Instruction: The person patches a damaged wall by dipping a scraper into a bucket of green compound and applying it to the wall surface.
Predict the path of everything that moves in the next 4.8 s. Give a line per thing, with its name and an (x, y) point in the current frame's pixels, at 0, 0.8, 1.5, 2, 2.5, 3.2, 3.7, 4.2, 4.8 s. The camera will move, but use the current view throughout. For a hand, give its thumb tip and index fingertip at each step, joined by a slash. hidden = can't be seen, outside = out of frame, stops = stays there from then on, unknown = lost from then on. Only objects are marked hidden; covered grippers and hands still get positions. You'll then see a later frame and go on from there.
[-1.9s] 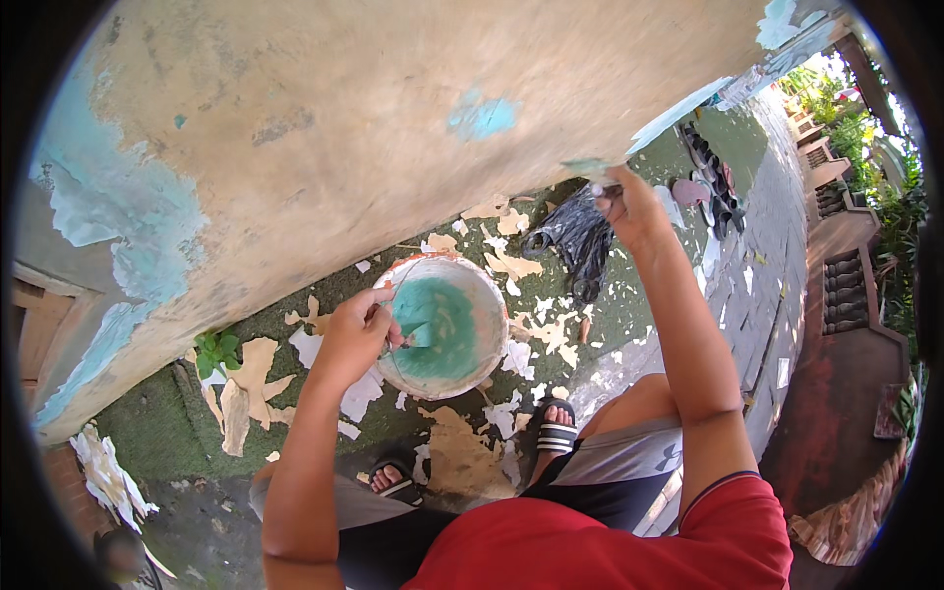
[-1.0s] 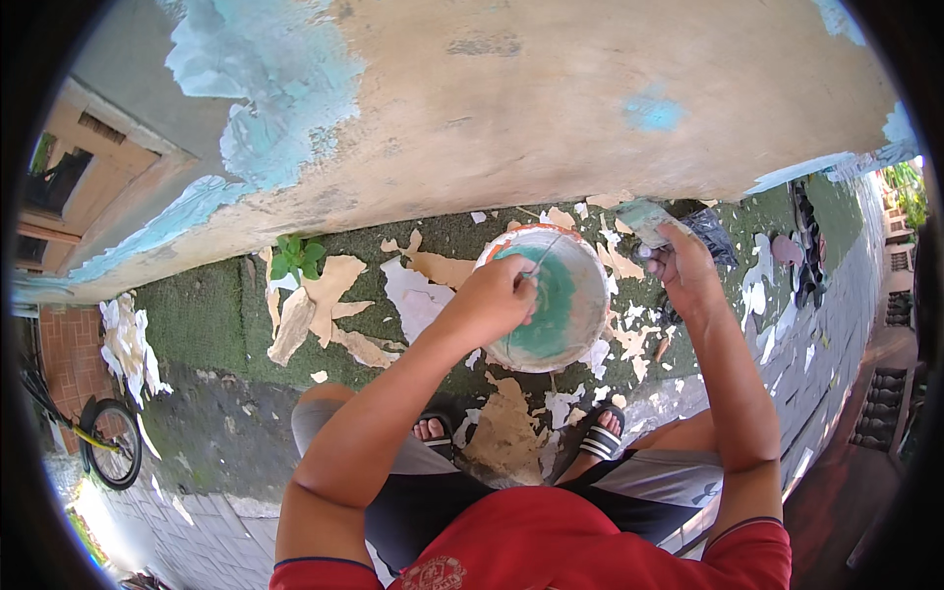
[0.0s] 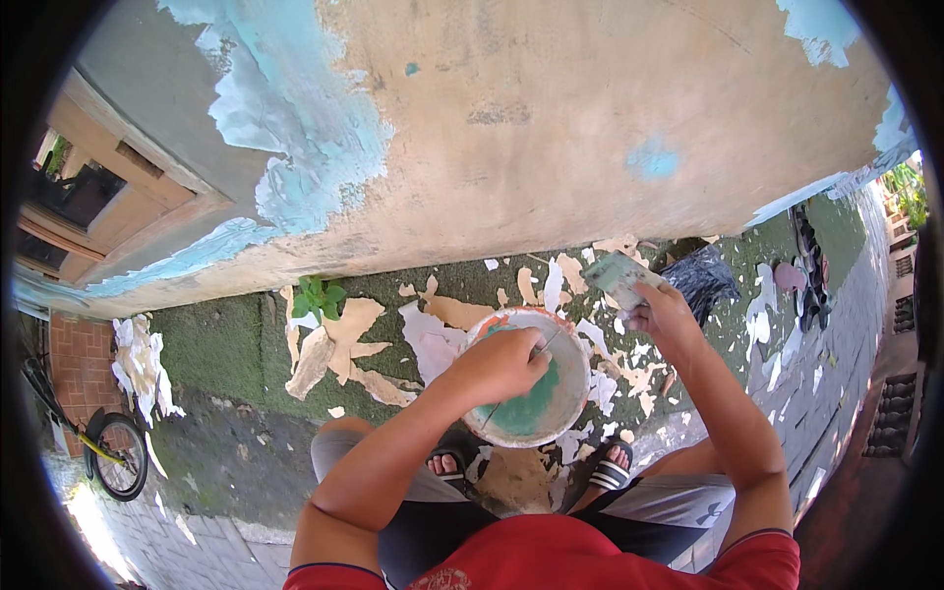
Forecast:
orange bucket of green compound: (524, 378) (524, 381) (533, 382) (559, 364) (551, 357) (318, 396) (244, 379) (340, 374) (664, 330)
flat metal scraper: (621, 280) (605, 291) (629, 288) (669, 285) (701, 392) (840, 384) (839, 202) (842, 168) (849, 171)
left hand: (543, 358)/(537, 350) (548, 369)/(534, 360) (556, 362)/(535, 377) (554, 337)/(545, 339) (507, 339)/(503, 334) (222, 308)/(211, 323) (46, 317)/(44, 335) (62, 313)/(88, 312) (650, 262)/(618, 297)
right hand: (636, 286)/(628, 284) (622, 297)/(613, 295) (643, 296)/(634, 295) (678, 296)/(671, 293) (704, 403)/(698, 401) (843, 410)/(828, 412) (842, 209)/(835, 215) (843, 171)/(840, 175) (855, 184)/(850, 186)

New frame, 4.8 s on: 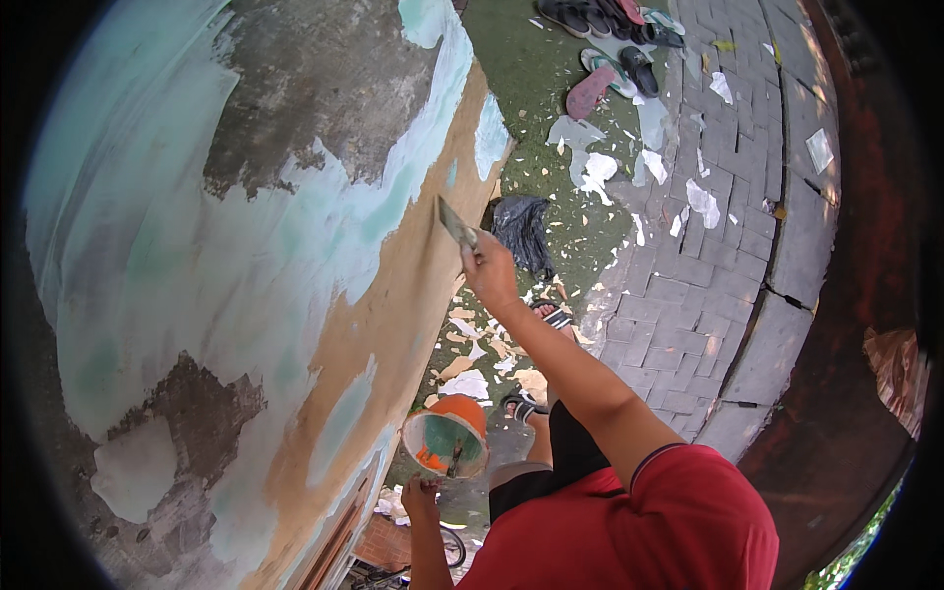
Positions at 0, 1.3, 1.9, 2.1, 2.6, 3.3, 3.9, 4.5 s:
orange bucket of green compound: (445, 437) (456, 422) (479, 392) (479, 384) (474, 397) (477, 399) (484, 402) (473, 412)
flat metal scraper: (457, 226) (472, 359) (513, 356) (517, 345) (485, 192) (482, 177) (472, 171) (455, 251)
left hand: (418, 478)/(421, 475) (460, 444)/(466, 425) (466, 415)/(473, 399) (462, 409)/(468, 394) (449, 426)/(454, 417) (455, 437)/(458, 425) (463, 440)/(465, 428) (449, 451)/(451, 441)
right hand: (467, 241)/(470, 231) (483, 375)/(485, 366) (529, 358)/(528, 352) (536, 344)/(531, 340) (490, 205)/(497, 203) (475, 191)/(478, 192) (471, 190)/(473, 186) (461, 274)/(464, 268)

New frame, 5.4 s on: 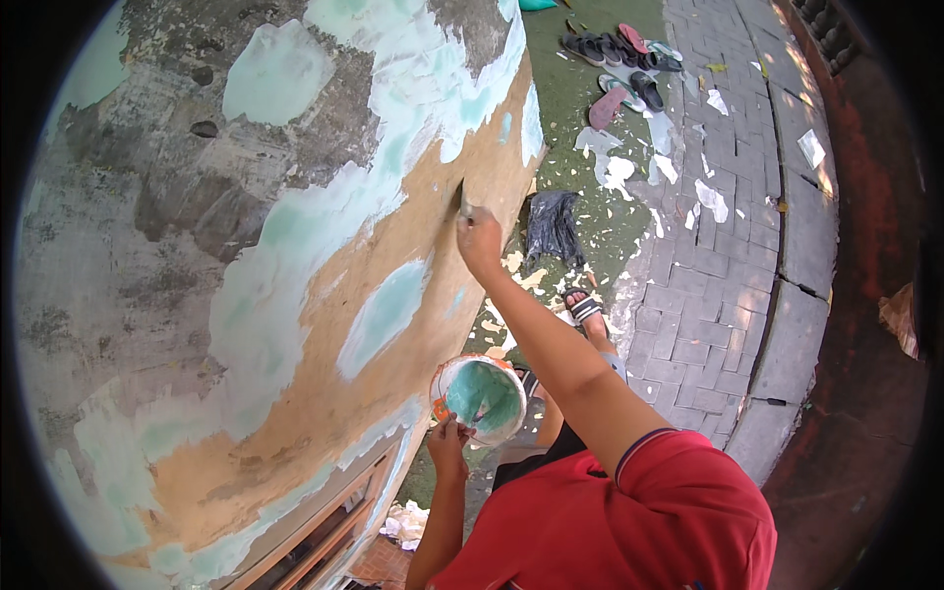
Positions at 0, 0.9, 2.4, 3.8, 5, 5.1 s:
orange bucket of green compound: (478, 400) (495, 391) (469, 377) (475, 386) (484, 391) (486, 393)
flat metal scraper: (465, 204) (456, 229) (481, 357) (479, 245) (445, 222) (450, 209)
left hand: (452, 421)/(455, 414) (469, 415)/(473, 408) (469, 395)/(471, 383) (446, 408)/(452, 400) (458, 413)/(463, 404) (460, 414)/(465, 404)
right hand: (460, 220)/(464, 218) (449, 252)/(453, 242) (487, 364)/(488, 358) (491, 249)/(486, 251) (439, 247)/(444, 239) (441, 231)/(447, 221)

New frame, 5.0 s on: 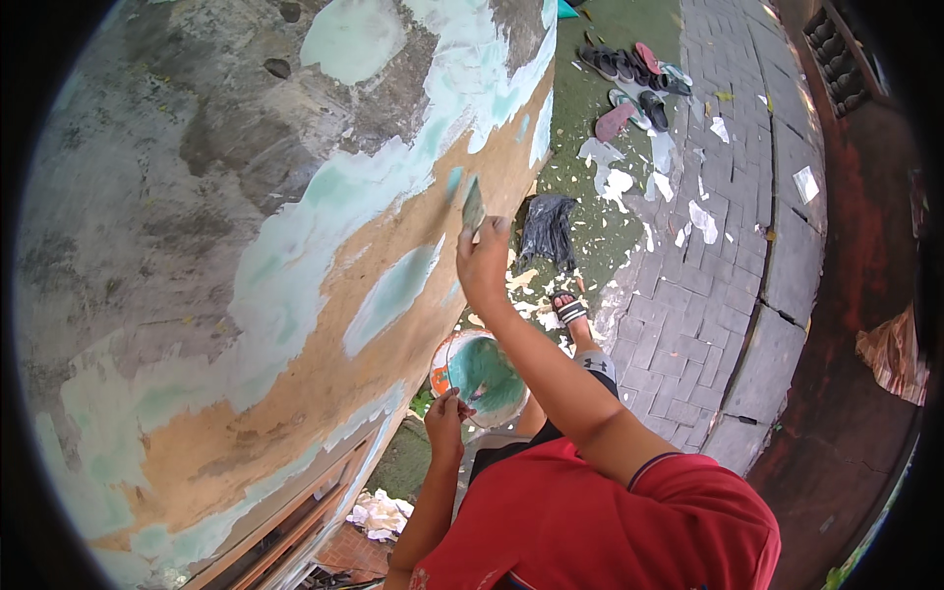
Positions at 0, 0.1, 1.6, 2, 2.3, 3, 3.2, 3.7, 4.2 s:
orange bucket of green compound: (481, 378) (483, 380) (461, 389) (454, 404) (456, 434) (604, 314) (647, 246) (718, 127) (723, 137)
flat metal scraper: (474, 206) (480, 195) (694, 349) (706, 343) (724, 346) (770, 358) (792, 369) (805, 339) (831, 186)
left hand: (453, 397)/(458, 389) (455, 398)/(460, 389) (439, 388)/(447, 390) (425, 404)/(431, 408) (423, 426)/(428, 429) (578, 287)/(580, 290) (631, 221)/(631, 224) (702, 112)/(701, 116) (709, 118)/(710, 123)
right hand: (465, 229)/(470, 222) (469, 214)/(475, 206) (692, 347)/(689, 346) (714, 348)/(709, 344) (729, 355)/(725, 347) (774, 367)/(771, 361) (794, 374)/(791, 371) (807, 335)/(804, 339) (834, 188)/(833, 191)

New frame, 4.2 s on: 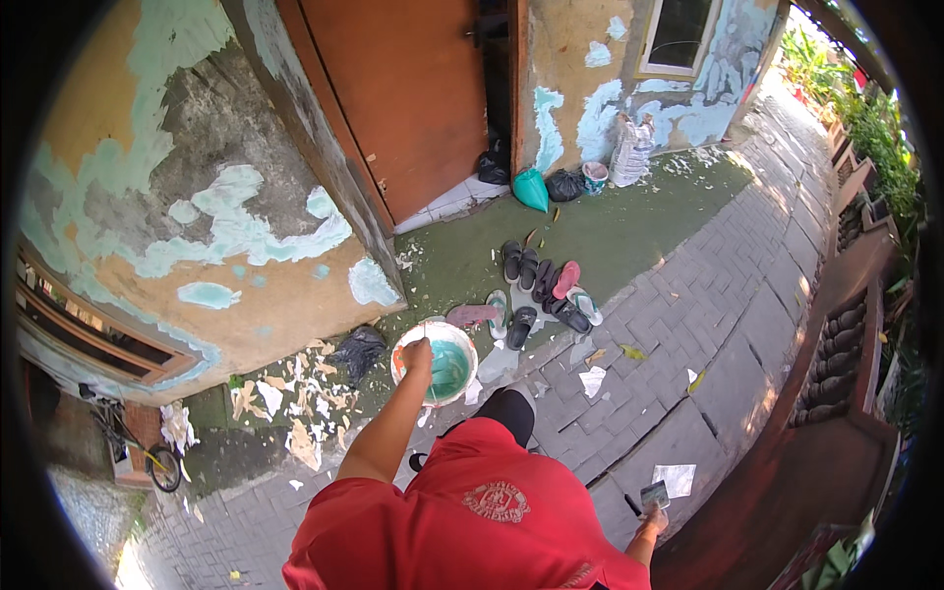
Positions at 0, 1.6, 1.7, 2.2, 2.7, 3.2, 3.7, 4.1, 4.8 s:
orange bucket of green compound: (435, 363) (538, 180) (541, 177) (558, 131) (503, 137) (449, 143) (426, 146) (404, 166) (395, 255)
flat metal scraper: (653, 497) (601, 162) (601, 159) (570, 115) hidden hidden hidden (403, 180) (357, 194)
left hand: (428, 339)/(431, 345) (520, 174)/(513, 174) (521, 171)/(513, 172) (533, 126)/(529, 129) (495, 129)/(489, 132) (444, 139)/(437, 144) (409, 150)/(405, 157) (391, 171)/(388, 180) (364, 269)/(363, 274)
right hand: (653, 501)/(654, 504) (612, 160)/(606, 161) (612, 157)/(606, 158) (577, 112)/(572, 110) (502, 191)/(502, 193) (459, 202)/(458, 204) (435, 206)/(437, 208) (399, 173)/(402, 177) (367, 195)/(367, 194)

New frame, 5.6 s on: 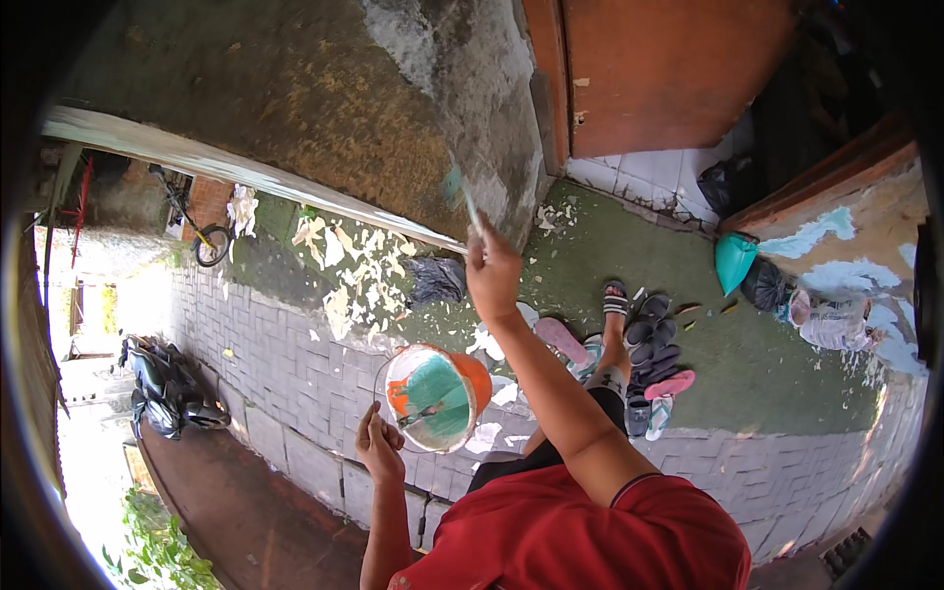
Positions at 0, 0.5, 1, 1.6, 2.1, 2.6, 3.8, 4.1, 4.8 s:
orange bucket of green compound: (435, 397) (442, 379) (431, 367) (447, 362) (444, 356) (424, 337) (433, 377) (435, 382) (433, 389)
flat metal scraper: (470, 204) (475, 326) (474, 326) (474, 325) (468, 321) (461, 315) (489, 171) (427, 176) (454, 172)
left hand: (376, 415)/(380, 402) (405, 384)/(412, 370) (420, 366)/(428, 354) (423, 333)/(427, 322) (428, 337)/(433, 323) (384, 331)/(389, 317) (379, 376)/(386, 364) (382, 380)/(389, 368) (383, 386)/(391, 375)
right hand: (473, 235)/(477, 211) (499, 333)/(499, 331) (447, 359)/(451, 360) (490, 350)/(493, 347) (482, 320)/(480, 315) (474, 304)/(472, 302) (489, 187)/(497, 165) (428, 202)/(431, 173) (457, 204)/(460, 175)

